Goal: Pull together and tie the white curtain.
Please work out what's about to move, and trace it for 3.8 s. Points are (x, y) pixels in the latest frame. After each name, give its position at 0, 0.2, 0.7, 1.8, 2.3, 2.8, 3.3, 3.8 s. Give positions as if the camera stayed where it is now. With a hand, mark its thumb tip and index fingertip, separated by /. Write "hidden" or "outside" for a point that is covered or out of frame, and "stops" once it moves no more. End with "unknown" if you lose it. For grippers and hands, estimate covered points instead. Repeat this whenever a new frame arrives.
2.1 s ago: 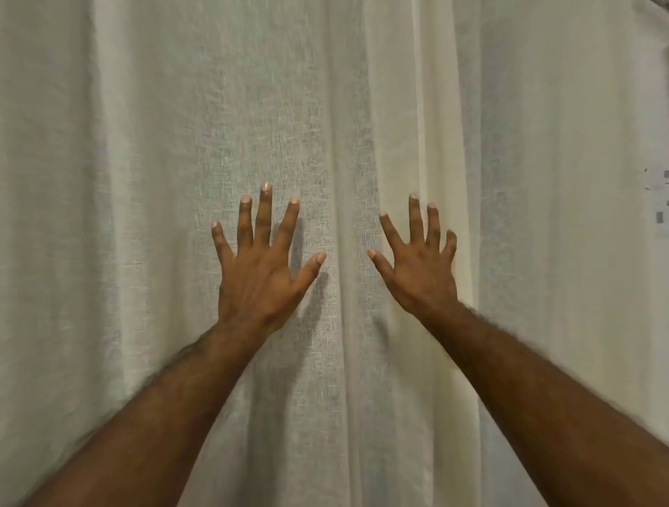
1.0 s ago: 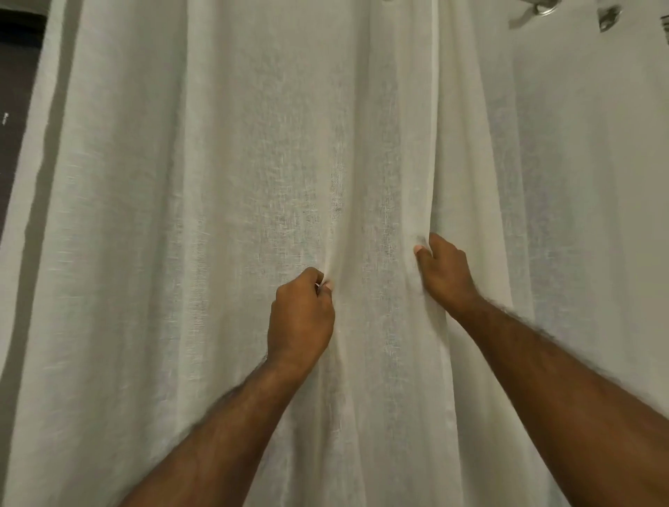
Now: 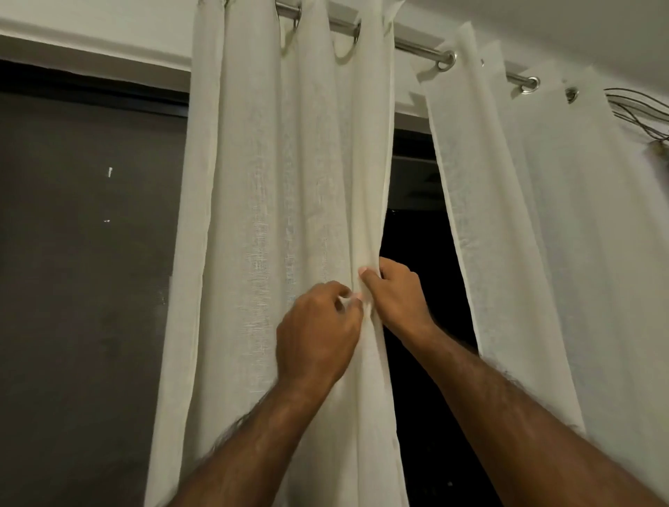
white curtain: (287, 261) (294, 258) (308, 259) (160, 268) (213, 316) (229, 379) (232, 481) outside
left hand: (360, 289)/(347, 282) (350, 299)/(319, 288) (383, 291)/(381, 302) (165, 301)/(170, 313) (201, 346)/(185, 304) (247, 414)/(238, 378) (230, 506)/(238, 463) outside/(240, 504)
right hand: (365, 264)/(357, 272) (374, 264)/(373, 264) (371, 252)/(363, 258) (190, 249)/(183, 275) (250, 300)/(260, 289) (243, 388)/(239, 379) outside/(230, 484) outside

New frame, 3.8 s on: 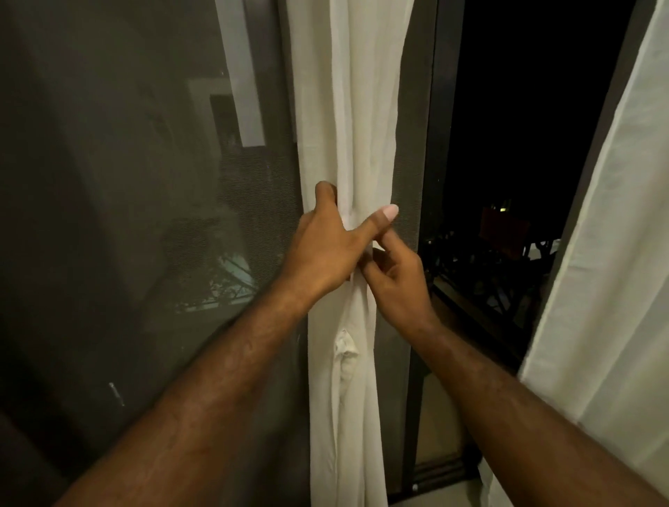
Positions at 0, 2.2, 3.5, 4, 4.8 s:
white curtain: (350, 199) (348, 247) (350, 236) (352, 247) (352, 248)
left hand: (386, 205)/(350, 191) (329, 286)/(328, 289) (347, 283)/(345, 284) (340, 283)/(338, 282) (339, 286)/(334, 282)
right hand: (362, 249)/(354, 227) (363, 282)/(351, 277) (348, 274)/(348, 275) (361, 298)/(359, 296) (361, 308)/(367, 290)

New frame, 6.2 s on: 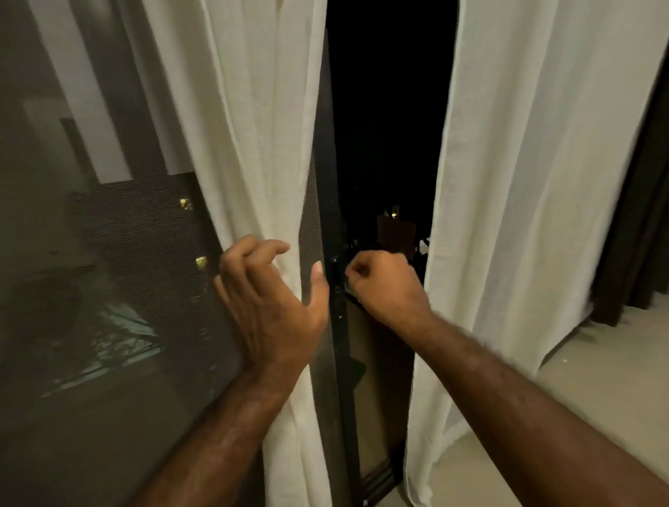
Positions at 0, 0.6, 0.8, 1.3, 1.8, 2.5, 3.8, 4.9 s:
white curtain: (528, 204) (528, 204) (528, 204) (528, 204) (566, 87) (595, 59) (576, 15) (603, 4)
left hand: (315, 263)/(275, 244) (537, 152)/(534, 143) (565, 133)/(552, 121) (542, 136)/(540, 89) (548, 116)/(531, 94) (539, 116)/(548, 87) (525, 26)/(521, 39) (552, 49)/(558, 19)
right hand: (352, 269)/(347, 274) (598, 158)/(578, 162) (637, 147)/(618, 151) (628, 136)/(660, 123) (611, 120)/(646, 118) (609, 75)/(601, 75) (564, 33)/(554, 44) (581, 24)/(568, 37)

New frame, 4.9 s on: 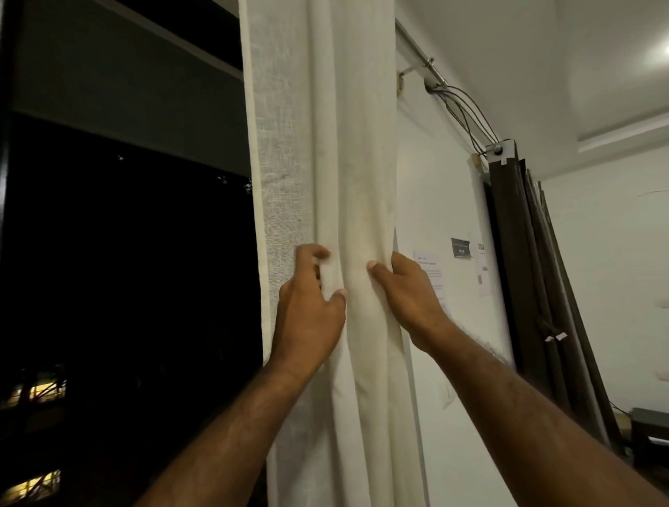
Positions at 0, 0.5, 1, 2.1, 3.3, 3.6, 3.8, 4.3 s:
white curtain: (334, 256) (338, 298) (313, 372) (303, 418) (303, 412) (298, 412) (295, 409) (307, 413)
left hand: (341, 285)/(333, 253) (332, 324)/(303, 276) (381, 437)/(320, 356) (302, 444)/(292, 404) (299, 459)/(298, 444) (286, 468)/(294, 476) (284, 468)/(287, 480) (297, 479)/(307, 442)
right hand: (373, 257)/(365, 268) (360, 266)/(350, 262) (332, 345)/(320, 337) outside (350, 444)/(348, 428) outside (308, 483)/(297, 474) (350, 437)/(341, 441)

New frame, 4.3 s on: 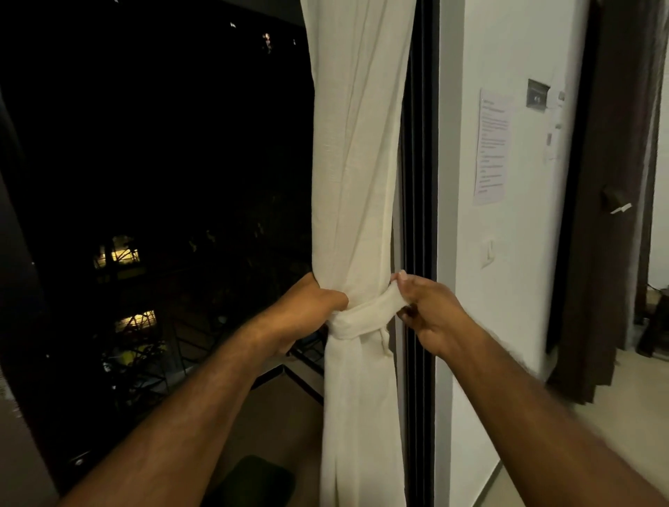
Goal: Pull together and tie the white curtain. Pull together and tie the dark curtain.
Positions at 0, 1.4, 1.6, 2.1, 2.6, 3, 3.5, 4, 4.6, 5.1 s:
white curtain: (353, 251) (332, 262) (335, 261) (333, 259) (337, 257) (357, 258) (388, 233) (415, 189) hidden hidden
left hand: (345, 303)/(355, 274) (328, 324)/(331, 285) (329, 323)/(332, 285) (330, 320)/(327, 284) (340, 318)/(334, 287) (367, 311)/(355, 280) (407, 245)/(367, 239) (557, 199)/(542, 203) (660, 202)/(649, 209) (651, 187)/(641, 192)
right hand: (395, 275)/(387, 278) (355, 340)/(358, 333) (353, 336)/(357, 335) (355, 345)/(356, 331) (372, 322)/(359, 324) (384, 325)/(372, 326) (418, 271)/(409, 283) (563, 214)/(546, 221) outside outside

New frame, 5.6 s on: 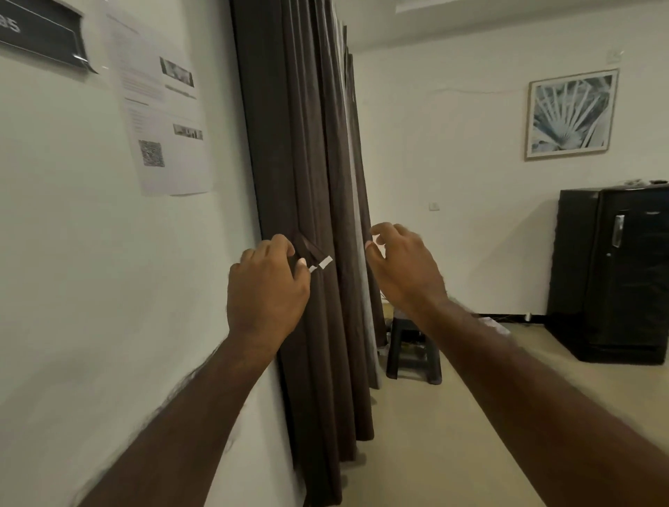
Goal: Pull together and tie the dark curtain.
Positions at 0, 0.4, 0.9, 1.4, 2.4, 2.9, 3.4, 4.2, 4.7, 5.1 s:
dark brown curtain: (305, 235) (305, 235) (305, 235) (289, 197) (294, 185) (275, 152) (279, 137) (294, 144) (288, 184) (288, 204)
left hand: (301, 257)/(290, 255) (316, 237)/(303, 228) (322, 217)/(296, 189) (315, 202)/(300, 191) (297, 195)/(287, 184) (278, 184)/(274, 179) (285, 184)/(280, 179) (303, 178)/(299, 158) (302, 216)/(301, 208) (304, 254)/(297, 228)
right hand: (369, 239)/(369, 232) (351, 228)/(356, 214) (330, 219)/(339, 213) (312, 221)/(309, 216) (326, 174)/(329, 181) (286, 149)/(280, 153) (282, 143)/(281, 147) (296, 157)/(295, 150) (300, 199)/(301, 171) (309, 225)/(309, 193)

